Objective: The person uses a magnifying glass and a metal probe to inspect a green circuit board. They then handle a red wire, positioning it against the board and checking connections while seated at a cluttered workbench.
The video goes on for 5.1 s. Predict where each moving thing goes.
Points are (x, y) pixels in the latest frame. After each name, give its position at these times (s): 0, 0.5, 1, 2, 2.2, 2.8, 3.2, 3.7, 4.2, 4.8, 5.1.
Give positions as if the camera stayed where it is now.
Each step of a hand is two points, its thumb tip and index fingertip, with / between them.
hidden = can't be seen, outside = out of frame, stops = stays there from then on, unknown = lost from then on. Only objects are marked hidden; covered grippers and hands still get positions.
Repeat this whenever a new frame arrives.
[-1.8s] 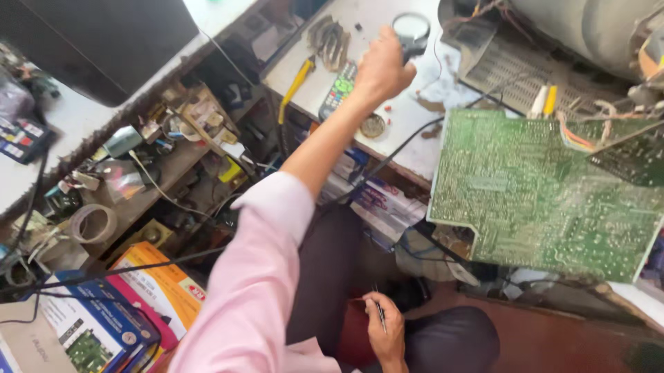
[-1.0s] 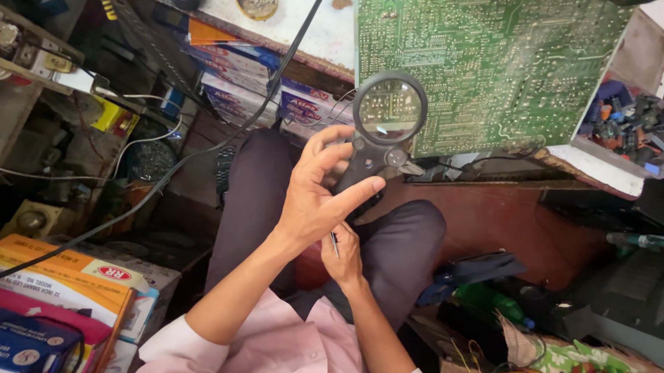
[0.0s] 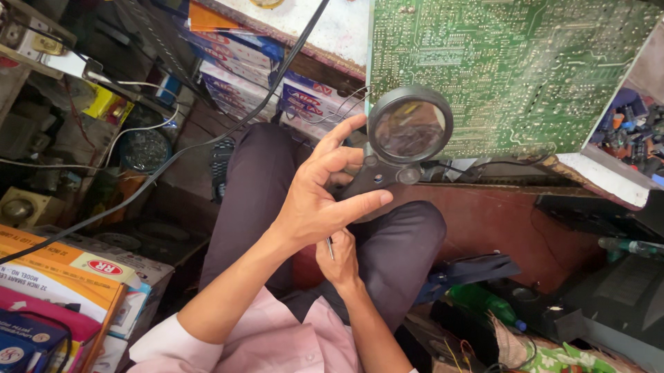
black magnifying glass: (397, 152) (350, 121) (363, 122) (341, 127) (334, 131) (346, 150) (350, 152) (342, 155) (336, 153) (322, 150) (324, 151)
metal tweezers: (331, 248) (354, 215) (357, 193) (364, 134) (353, 142) (355, 153) (358, 153) (350, 156) (345, 152) (333, 149) (330, 151)
left hand: (383, 199)/(378, 160) (332, 170)/(327, 131) (345, 171)/(340, 134) (325, 181)/(320, 134) (317, 184)/(311, 142) (325, 197)/(321, 159) (332, 200)/(327, 162) (325, 203)/(321, 162) (317, 200)/(313, 161) (304, 198)/(301, 155) (307, 201)/(304, 157)
right hand: (320, 228)/(319, 223) (339, 220)/(337, 214) unknown

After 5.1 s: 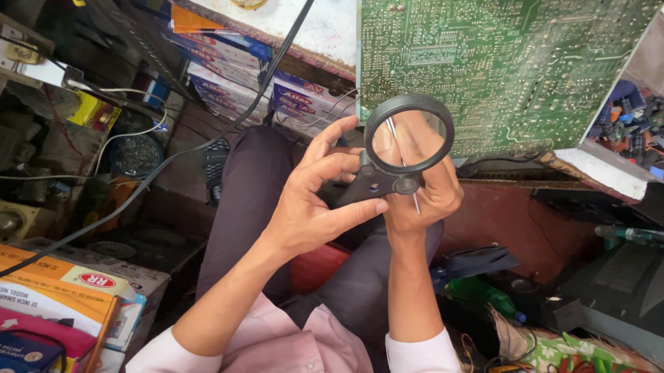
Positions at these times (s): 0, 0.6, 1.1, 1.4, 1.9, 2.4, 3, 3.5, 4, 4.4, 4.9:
black magnifying glass: (396, 161) (387, 158) (362, 150) (364, 148) (354, 145) (337, 136) (330, 135) (326, 130) (323, 124) (301, 121) (297, 119)
metal tweezers: (403, 161) (392, 153) (363, 147) (363, 146) (352, 142) (339, 132) (327, 133) (322, 126) (320, 119) (296, 116) (291, 112)
left hand: (379, 211)/(374, 167) (369, 206)/(364, 165) (349, 204)/(343, 162) (349, 202)/(342, 159) (339, 200)/(332, 155) (324, 192)/(319, 148) (317, 192)/(311, 148) (313, 188)/(307, 142) (309, 180)/(304, 136) (288, 181)/(284, 133) (283, 179)/(278, 133)
right hand: (387, 140)/(403, 126) (374, 129)/(389, 113) (351, 122)/(364, 107) (347, 120)/(361, 104) (337, 119)/(349, 102) (324, 106)/(336, 92) (311, 110)/(322, 96) (307, 106)/(316, 88) (303, 98)/(313, 82) (283, 96)/(290, 75) (276, 88)/(282, 67)

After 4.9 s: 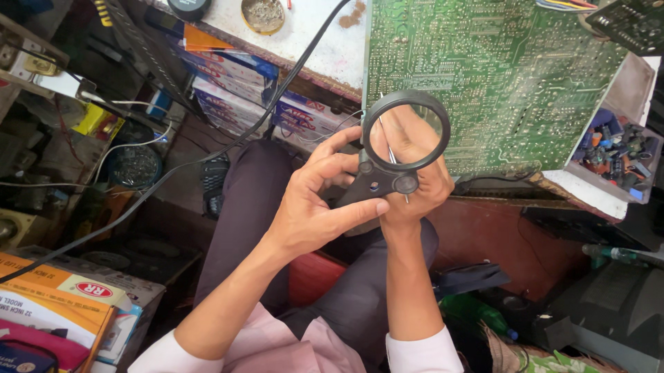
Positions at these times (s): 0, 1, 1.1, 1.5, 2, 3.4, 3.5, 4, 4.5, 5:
black magnifying glass: (394, 159) (348, 180) (345, 183) (343, 186) (356, 197) (373, 207) (382, 211) (402, 217) (408, 217) (405, 211)
metal tweezers: (392, 153) (351, 187) (346, 190) (343, 185) (358, 197) (374, 213) (387, 217) (404, 221) (408, 220) (407, 212)
left hand: (379, 211)/(374, 170) (333, 230)/(330, 189) (329, 233)/(327, 192) (328, 236)/(325, 195) (340, 249)/(338, 208) (357, 254)/(357, 217) (365, 257)/(364, 223) (387, 262)/(386, 228) (393, 261)/(393, 227) (390, 254)/(388, 219)
right hand: (377, 131)/(391, 116) (343, 174)/(350, 162) (338, 176)/(343, 161) (332, 169)/(341, 152) (346, 178)/(356, 164) (365, 197)/(371, 183) (374, 202)/(382, 189) (392, 208)/(402, 193) (399, 207)/(407, 191) (394, 195)/(406, 183)

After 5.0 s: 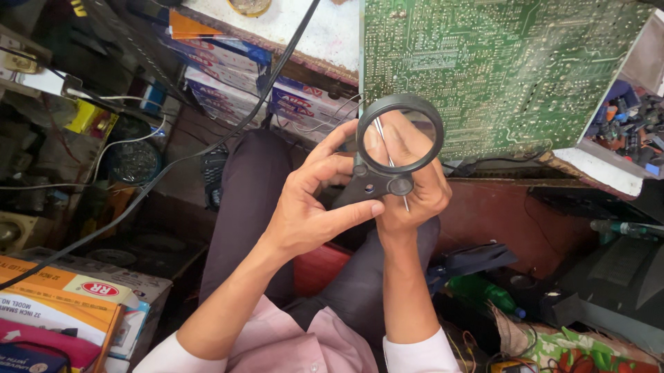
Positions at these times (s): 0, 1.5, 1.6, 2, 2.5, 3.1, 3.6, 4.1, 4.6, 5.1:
black magnifying glass: (389, 161) outside hidden hidden hidden hidden hidden hidden hidden hidden
metal tweezers: (391, 161) (414, 197) (420, 219) (430, 224) (403, 154) (402, 143) (445, 240) (463, 218) (486, 166) (509, 123)
thin red wire: hidden hidden hidden hidden hidden hidden hidden (411, 165) (427, 135) (451, 104)
left hand: (375, 209)/(371, 171) (285, 46)/(280, 40) unknown
right hand: (376, 142)/(388, 126) (404, 172)/(414, 175) (407, 201)/(419, 202) (415, 202)/(426, 203) (391, 134)/(400, 132) (390, 122)/(400, 121) (416, 213)/(425, 186) (434, 172)/(427, 162) (457, 116)/(472, 94) (486, 70)/(479, 61)

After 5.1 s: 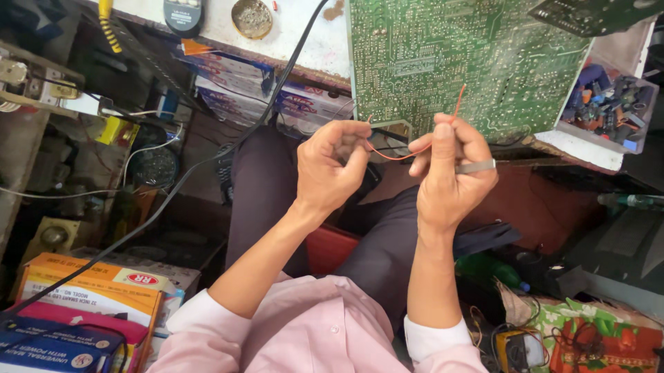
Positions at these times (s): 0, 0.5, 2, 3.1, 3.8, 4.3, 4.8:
metal tweezers: (465, 168) (499, 126) (465, 67) (468, 42) (467, 47) stops
thin red wire: (421, 150) (434, 106) (412, 66) (408, 59) (409, 62) stops
left hand: (361, 143)/(365, 130) (365, 126)/(364, 115) (363, 113)/(358, 105) (361, 117)/(357, 112) (362, 121)/(358, 118) stops
right hand: (445, 128)/(441, 118) (458, 81)/(462, 72) (439, 27)/(451, 23) (446, 9)/(442, 25) (443, 16)/(439, 30) (443, 23)/(438, 36) (443, 22)/(437, 33)

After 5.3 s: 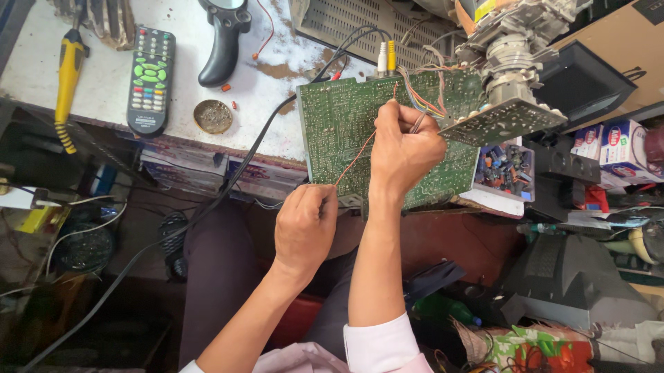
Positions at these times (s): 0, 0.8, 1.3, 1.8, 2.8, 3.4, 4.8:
metal tweezers: (417, 124) (456, 217) (459, 242) (455, 244) (408, 250) (401, 248) (448, 190)
thin red wire: (369, 139) (398, 218) (406, 241) (401, 241) (377, 291) (365, 266) (401, 202)
left hand: (331, 192)/(327, 190) (341, 218)/(339, 213) (354, 222)/(354, 219) (359, 208)/(351, 209) (369, 253)/(366, 250) (354, 231)/(350, 230) (355, 200)/(353, 191)
right hand: (393, 102)/(389, 109) (426, 186)/(425, 189) (431, 216)/(432, 215) (425, 218)/(427, 216) (381, 243)/(375, 249) (380, 235)/(374, 230) (421, 168)/(424, 168)

